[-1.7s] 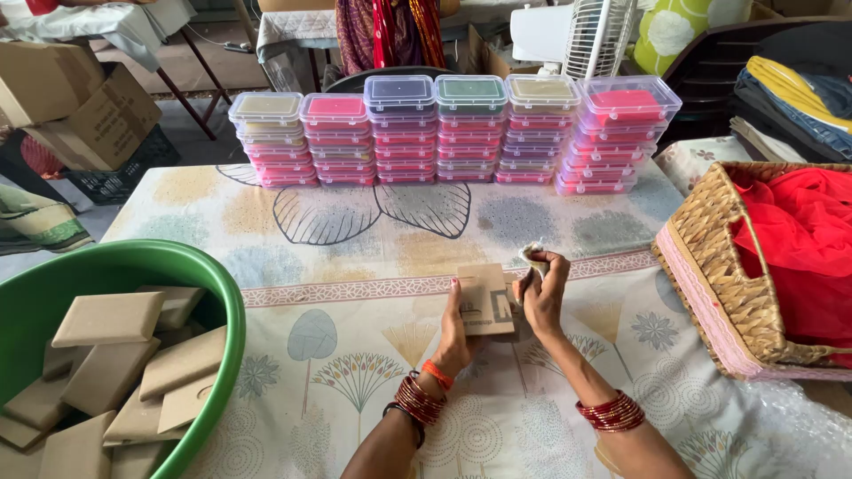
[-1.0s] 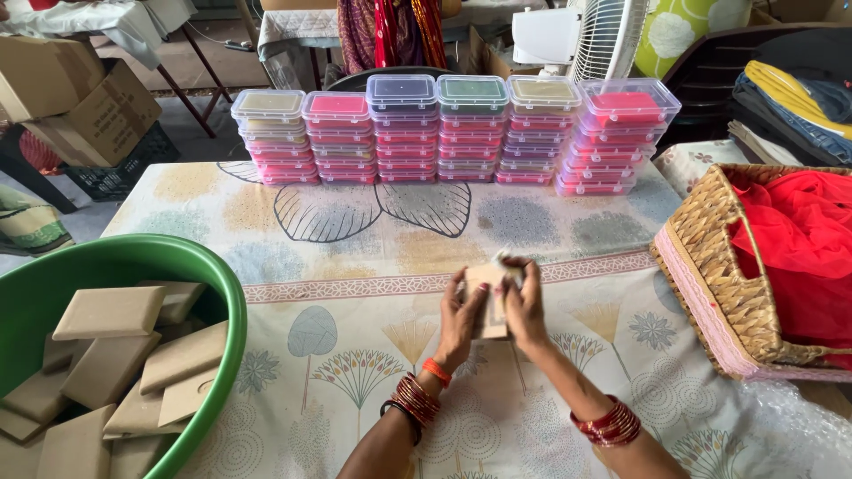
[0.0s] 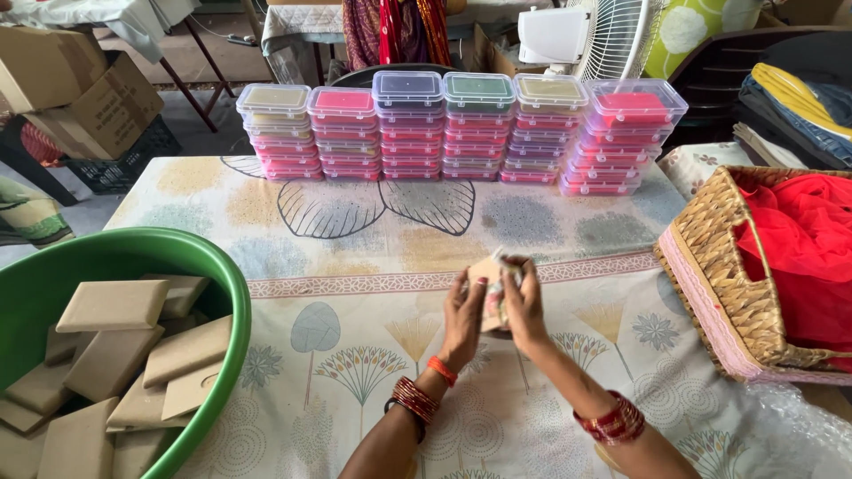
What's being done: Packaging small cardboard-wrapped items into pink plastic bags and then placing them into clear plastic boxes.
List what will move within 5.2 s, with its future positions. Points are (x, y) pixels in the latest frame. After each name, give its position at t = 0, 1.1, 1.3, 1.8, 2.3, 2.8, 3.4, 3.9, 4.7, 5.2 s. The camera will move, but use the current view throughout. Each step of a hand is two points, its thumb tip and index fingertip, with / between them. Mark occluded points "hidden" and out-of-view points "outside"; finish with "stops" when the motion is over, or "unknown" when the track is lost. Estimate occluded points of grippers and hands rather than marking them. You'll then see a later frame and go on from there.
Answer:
small floral wiping cloth: (498, 285) (513, 246) (486, 276) (487, 280) (486, 283) (504, 273) (487, 296) (486, 277) (515, 249) (474, 270)
left hand: (479, 282)/(470, 266) (487, 290)/(509, 272) (470, 289)/(481, 265) (468, 291)/(494, 278) (469, 294)/(497, 282) (470, 295)/(494, 273) (460, 292)/(500, 297) (472, 290)/(493, 283) (486, 296)/(497, 274) (465, 290)/(491, 278)
right hand: (503, 278)/(499, 263) (519, 253)/(520, 240) (493, 286)/(494, 274) (494, 294)/(494, 281) (493, 296)/(494, 285) (502, 294)/(499, 268) (485, 317)/(474, 300) (486, 299)/(484, 272) (508, 274)/(497, 248) (478, 293)/(470, 271)

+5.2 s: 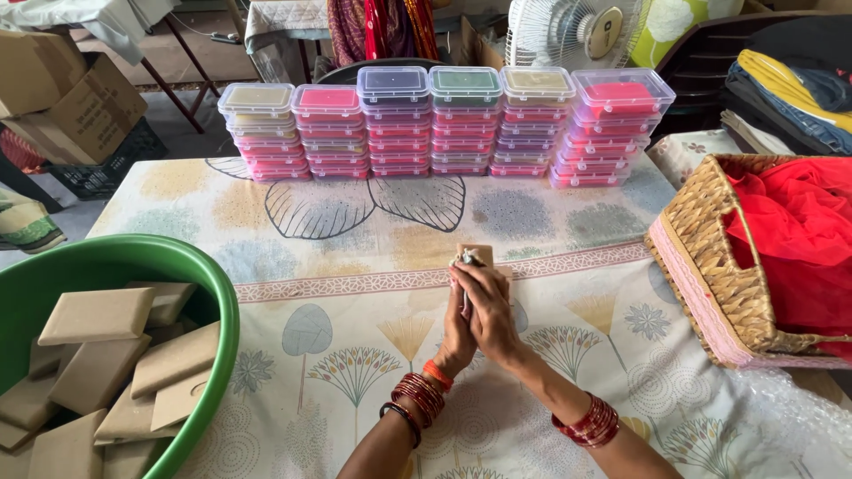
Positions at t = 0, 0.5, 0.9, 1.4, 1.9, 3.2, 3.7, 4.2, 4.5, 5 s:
tan rounded rectangular block: (477, 273) (473, 272) (476, 280) (481, 282) (489, 289) (475, 284) (466, 279) (483, 292) stops
small floral wiping cloth: (465, 263) (459, 287) (481, 253) (491, 258) (507, 250) (492, 294) (487, 322) (496, 263) (482, 271) (483, 258)
left hand: (456, 284)/(482, 271) (450, 282)/(483, 278) (463, 285)/(490, 274) (466, 284)/(491, 271) (472, 286)/(498, 271) (467, 286)/(482, 285) (454, 279)/(454, 268) (466, 287)/(465, 272) (458, 282)/(464, 263) (461, 283)/(488, 266)
right hand: (469, 286)/(461, 265) (465, 302)/(456, 278) (481, 278)/(482, 249) (483, 284)/(492, 255) (499, 272)/(507, 237) (505, 299)/(499, 271) (505, 323)/(490, 296) (508, 261)/(508, 244) (482, 287)/(485, 259) (479, 281)/(482, 251)

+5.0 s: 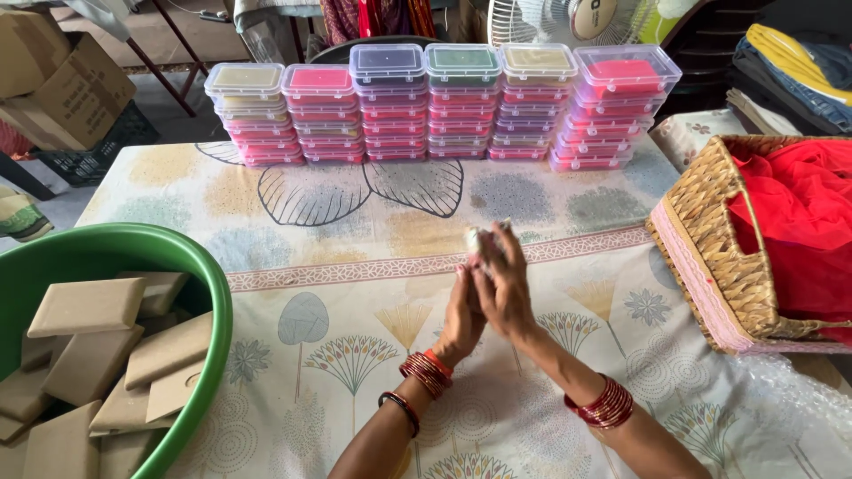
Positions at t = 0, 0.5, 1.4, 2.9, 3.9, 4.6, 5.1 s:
tan rounded rectangular block: (478, 277) (485, 279) (481, 266) (477, 272) (479, 263) (502, 287) (512, 293)
small floral wiping cloth: (481, 243) (495, 239) (483, 257) (482, 257) (477, 279) (531, 248) (535, 258)
left hand: (458, 269)/(486, 251) (468, 270)/(487, 252) (462, 269)/(486, 261) (456, 265)/(484, 249) (464, 270)/(482, 255) (491, 286)/(486, 258) (500, 291)/(508, 271)
right hand: (477, 267)/(479, 236) (494, 259)/(492, 233) (488, 278)/(490, 243) (484, 274)/(481, 245) (481, 300)/(473, 271) (536, 273)/(524, 256) (522, 291)/(516, 269)

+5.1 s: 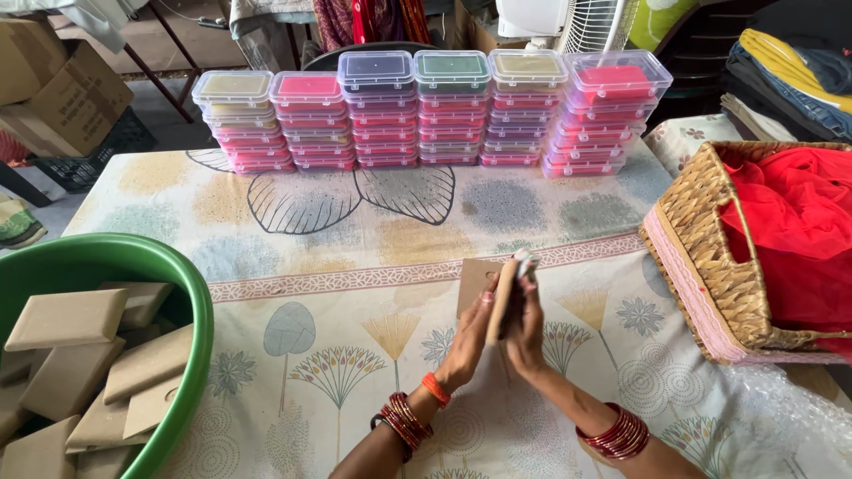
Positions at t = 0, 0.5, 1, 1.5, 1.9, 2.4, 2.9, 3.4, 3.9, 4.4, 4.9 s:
tan rounded rectangular block: (502, 301) (503, 308) (503, 305) (497, 302) (492, 286) (498, 285) (506, 291) (516, 287) (456, 295) (356, 315) (359, 315)
small floral wiping cloth: (524, 265) (526, 262) (525, 258) (519, 258) (475, 286) (468, 302) (591, 251) (605, 248) (620, 239) (617, 252) (617, 252)
sheer pink mesh bag: (785, 198) (785, 198) (785, 198) (785, 198) (785, 198) (785, 198) (785, 198) (785, 198) (785, 198) (785, 198) (820, 197)
left hand: (489, 298)/(499, 278) (487, 305)/(517, 303) (487, 301)/(507, 295) (480, 296)/(504, 294) (458, 292)/(493, 283) (477, 294)/(502, 290) (514, 305)/(492, 262) (529, 315)/(506, 257) (460, 324)/(447, 264) (371, 329)/(359, 284) (364, 322)/(357, 291)
right hand: (511, 298)/(505, 276) (521, 282)/(522, 254) (525, 280)/(524, 251) (518, 280)/(510, 256) (474, 305)/(466, 280) (472, 319)/(461, 297) (591, 254)/(599, 236) (604, 249)/(619, 233) (594, 244)/(620, 222) (789, 205)/(785, 187) outside

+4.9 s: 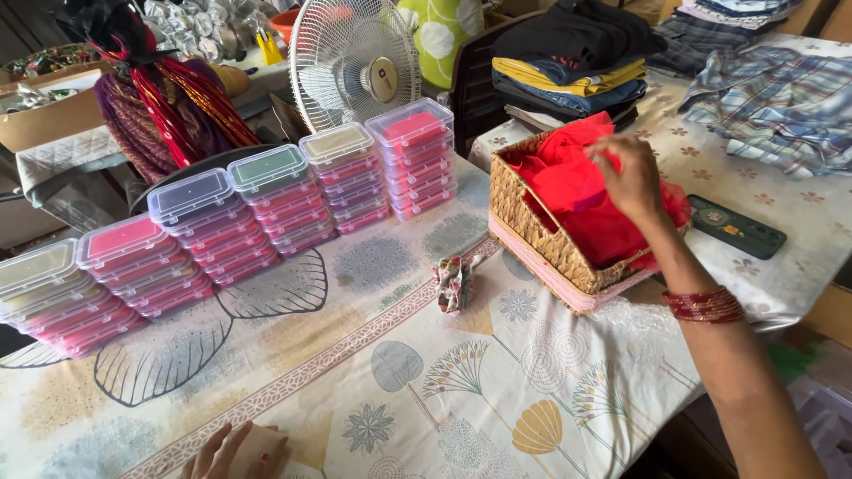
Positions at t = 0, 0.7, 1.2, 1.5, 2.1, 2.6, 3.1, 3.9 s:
tan rounded rectangular block: (253, 452) outside stops
small floral wiping cloth: (454, 285) (454, 285) (441, 276) (401, 302) (395, 299) (154, 426) outside outside
sheer pink mesh bag: (575, 170) (466, 241) (394, 330) (395, 377) (398, 386) (435, 380) (421, 406) (366, 361)
left hand: (262, 457)/(243, 427) (332, 401)/(310, 353) (343, 356)/(351, 353) (307, 357)/(314, 358) (349, 394)/(343, 386) (377, 406)/(369, 388) (358, 407)/(351, 390) (293, 412)/(291, 407)
right hand: (591, 158)/(589, 155) (461, 228)/(449, 233) (402, 289)/(392, 291) (410, 293)/(399, 307) (416, 319)/(405, 276) (196, 430)/(140, 413) (310, 402)/(279, 374) (428, 351)/(430, 343)

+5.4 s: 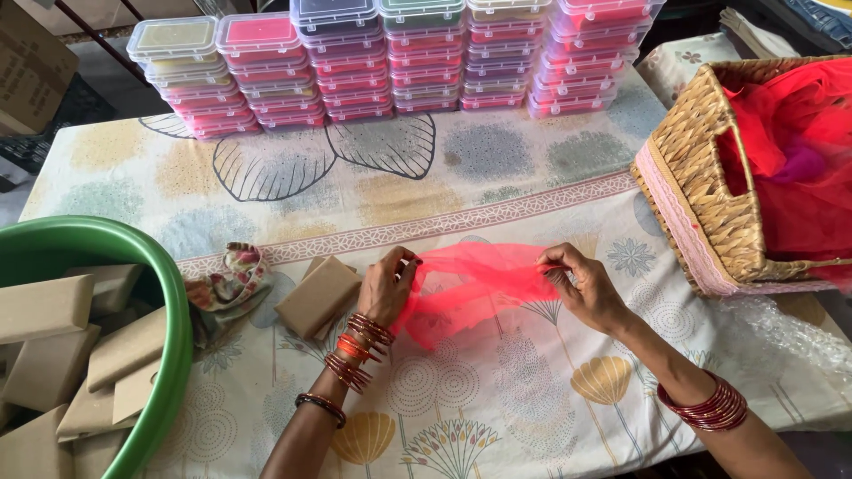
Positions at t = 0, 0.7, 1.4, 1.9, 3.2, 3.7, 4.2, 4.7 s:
sheer pink mesh bag: (473, 282) (475, 299) (468, 299) (466, 284) (465, 226) (463, 276) (477, 301) (471, 290)
left hand: (415, 262)/(413, 261) (447, 283)/(454, 275) (439, 252)/(421, 212) (475, 203)/(464, 213) (427, 296)/(428, 284) (425, 363)/(421, 365) (406, 258)/(390, 237) (379, 210)/(380, 205)
right hand: (543, 273)/(541, 265) (550, 326)/(533, 324) (538, 383)/(522, 378) (561, 358)/(546, 350) (533, 265)/(529, 249) (592, 315)/(557, 306) (593, 243)/(575, 225) (511, 191)/(518, 187)

